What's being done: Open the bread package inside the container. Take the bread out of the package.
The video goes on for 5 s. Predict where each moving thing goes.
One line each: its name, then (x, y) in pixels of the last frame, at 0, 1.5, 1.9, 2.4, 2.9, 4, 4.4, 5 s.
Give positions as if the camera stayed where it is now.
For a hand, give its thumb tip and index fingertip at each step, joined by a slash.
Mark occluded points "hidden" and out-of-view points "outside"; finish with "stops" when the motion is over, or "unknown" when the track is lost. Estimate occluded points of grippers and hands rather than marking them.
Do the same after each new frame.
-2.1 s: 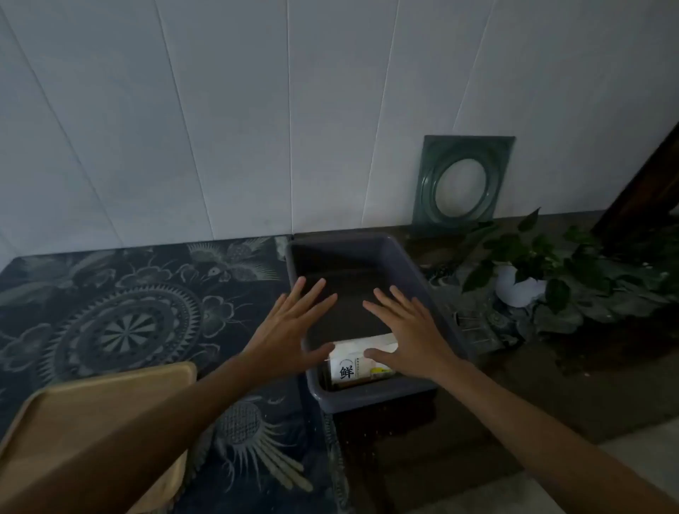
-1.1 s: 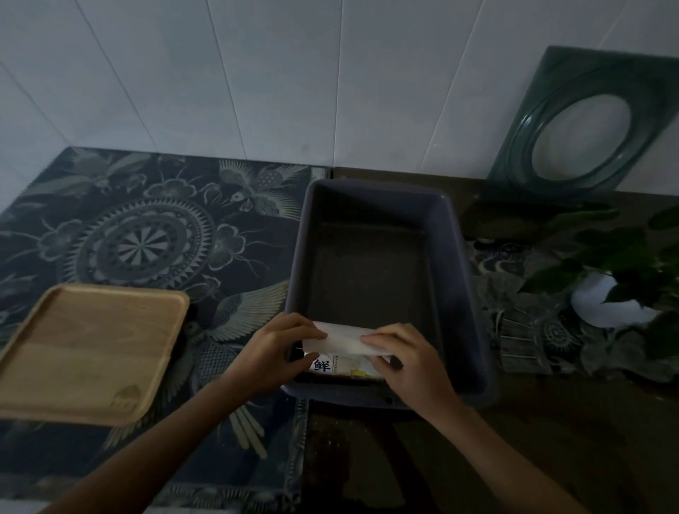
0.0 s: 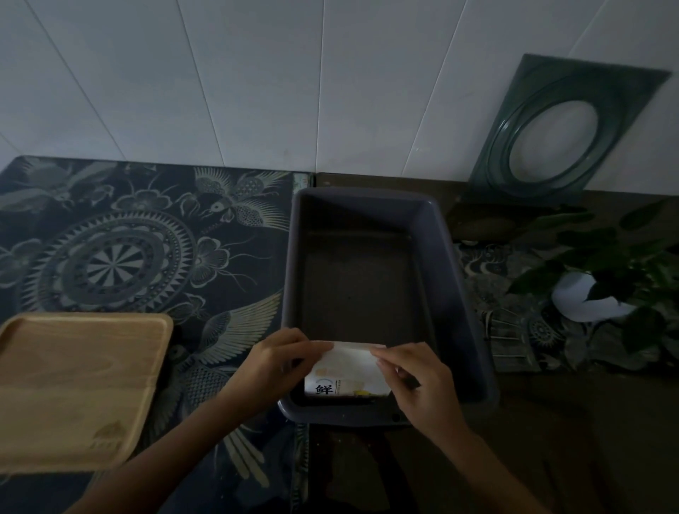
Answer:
white paper bread bag: (346, 370) (350, 376) (349, 369) (356, 362) (355, 369) (354, 356) stops
left hand: (319, 358)/(332, 344) (343, 352)/(345, 357) (345, 337)/(349, 341) (346, 317)/(350, 317) (352, 321)/(356, 323) (341, 303)/(346, 300) (342, 301)/(346, 298) (336, 302)/(350, 297)
right hand: (384, 361)/(377, 347) (370, 380)/(372, 347) (354, 383)/(354, 373) (362, 424)/(357, 420) (363, 426)/(349, 413) (328, 376)/(328, 332) (326, 370)/(335, 341) (335, 355)/(339, 354)

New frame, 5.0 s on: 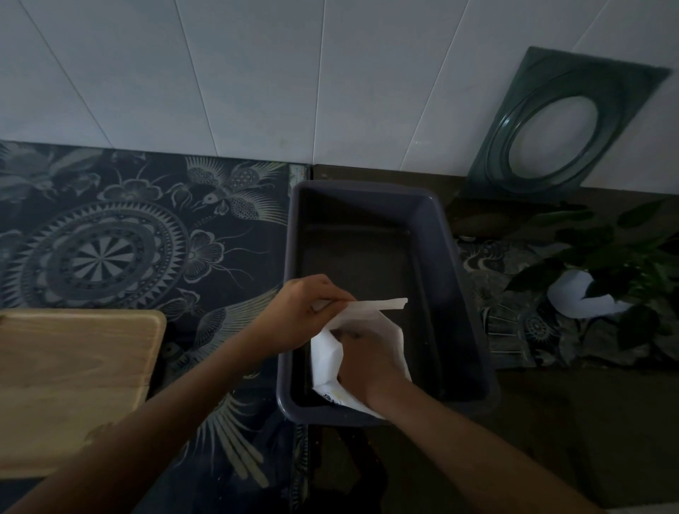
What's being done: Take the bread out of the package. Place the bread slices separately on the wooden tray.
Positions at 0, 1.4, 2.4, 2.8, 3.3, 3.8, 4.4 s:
white paper bread bag: (358, 354) (340, 370) (353, 361) stops
brown bread slice: hidden hidden (403, 350) (415, 318) (378, 299) (259, 323) (41, 384)
brown bread slice: hidden (352, 349) (385, 277) (408, 247) hidden hidden hidden
left hand: (341, 301)/(354, 297) (351, 319)/(363, 312) (361, 345)/(364, 267) (373, 313)/(377, 275) (336, 291)/(343, 274) (212, 318)/(234, 300) outside/(29, 355)
right hand: (337, 354)/(341, 353) (360, 370)/(351, 327) (419, 340)/(407, 276) (444, 304)/(430, 252) (405, 280)/(395, 259) (280, 298)/(279, 286) (61, 356)/(82, 353)

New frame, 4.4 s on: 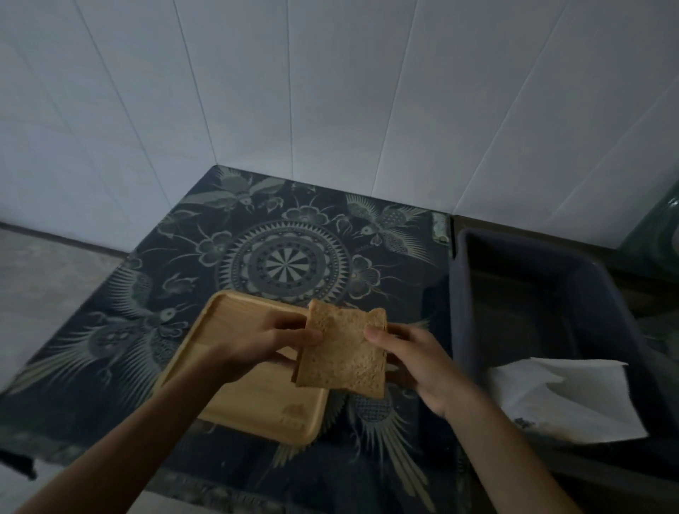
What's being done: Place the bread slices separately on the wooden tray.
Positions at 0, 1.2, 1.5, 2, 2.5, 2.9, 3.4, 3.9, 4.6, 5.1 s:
brown bread slice: (343, 350) (283, 394) (283, 393) (286, 394) (268, 385) (219, 363) (199, 369) stops
left hand: (319, 334)/(329, 325) (269, 380)/(277, 378) (262, 384)/(267, 374) (264, 392)/(262, 371) (246, 380)/(248, 368) (200, 356)/(204, 342) (181, 366)/(184, 353) (178, 367)/(182, 362) (174, 367)/(180, 362) (224, 357)/(233, 342)
right hand: (365, 332)/(360, 334) (302, 378)/(307, 377) (302, 385)/(311, 377) (304, 392)/(314, 388) (290, 382)/(303, 376) (239, 366)/(255, 358) (215, 365)/(235, 359) (220, 371)/(235, 364) (221, 373)/(237, 363) (281, 362)/(284, 359)

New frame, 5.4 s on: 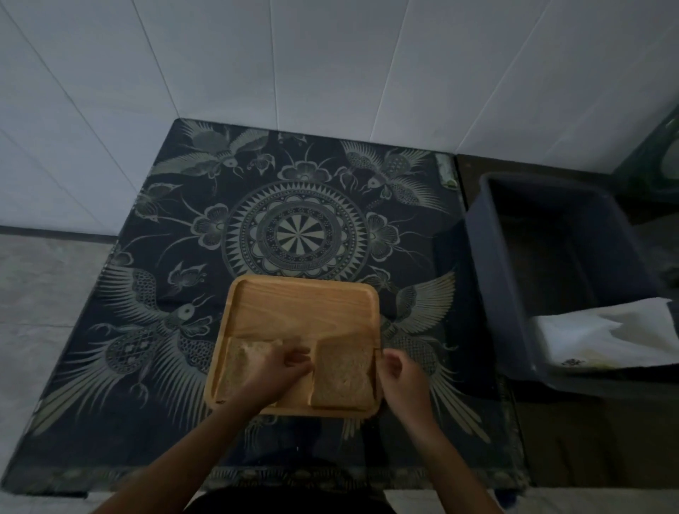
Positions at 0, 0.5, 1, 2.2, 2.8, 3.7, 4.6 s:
brown bread slice: (344, 372) (344, 373) (339, 367) (267, 308) (260, 310) stops
left hand: (310, 365)/(307, 352) (318, 372)/(317, 363) (315, 369)/(314, 357) (241, 303)/(241, 295) (236, 302)/(237, 294) (240, 305)/(236, 299) (317, 366)/(313, 357)
right hand: (382, 358)/(382, 352) (369, 372)/(371, 364) (354, 362)/(362, 356) (288, 307)/(293, 300) (283, 308)/(287, 301) (297, 306)/(293, 302) (369, 367)/(372, 362)

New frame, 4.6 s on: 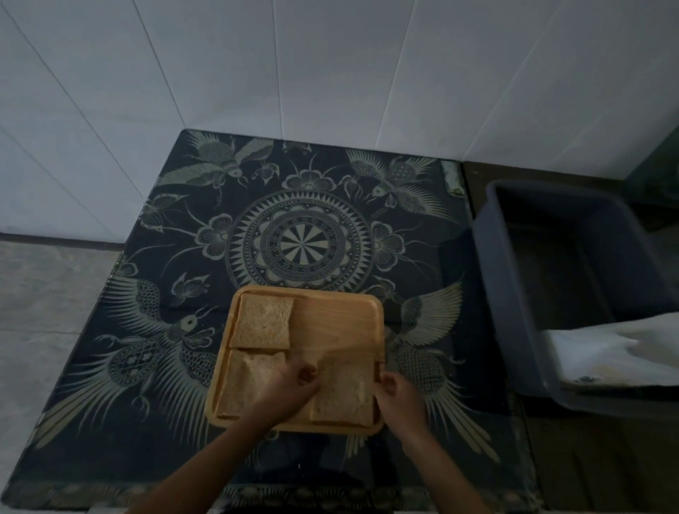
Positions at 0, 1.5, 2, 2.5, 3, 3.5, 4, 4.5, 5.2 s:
brown bread slice: (344, 389) (351, 331) stops
left hand: (320, 380)/(315, 370) (327, 331)/(325, 322) (323, 326)/(323, 317) (326, 330)/(330, 321) (325, 340)/(324, 329) (330, 356)/(327, 340) (328, 360)/(324, 345) (293, 356)/(293, 335) (229, 342)/(229, 328)
right hand: (373, 381)/(376, 376) (368, 335)/(370, 327) (371, 330)/(372, 320) (370, 330)/(372, 325) (369, 335)/(375, 328) (365, 353)/(371, 331) (364, 358)/(371, 333) (349, 355)/(354, 334) (294, 350)/(290, 337)

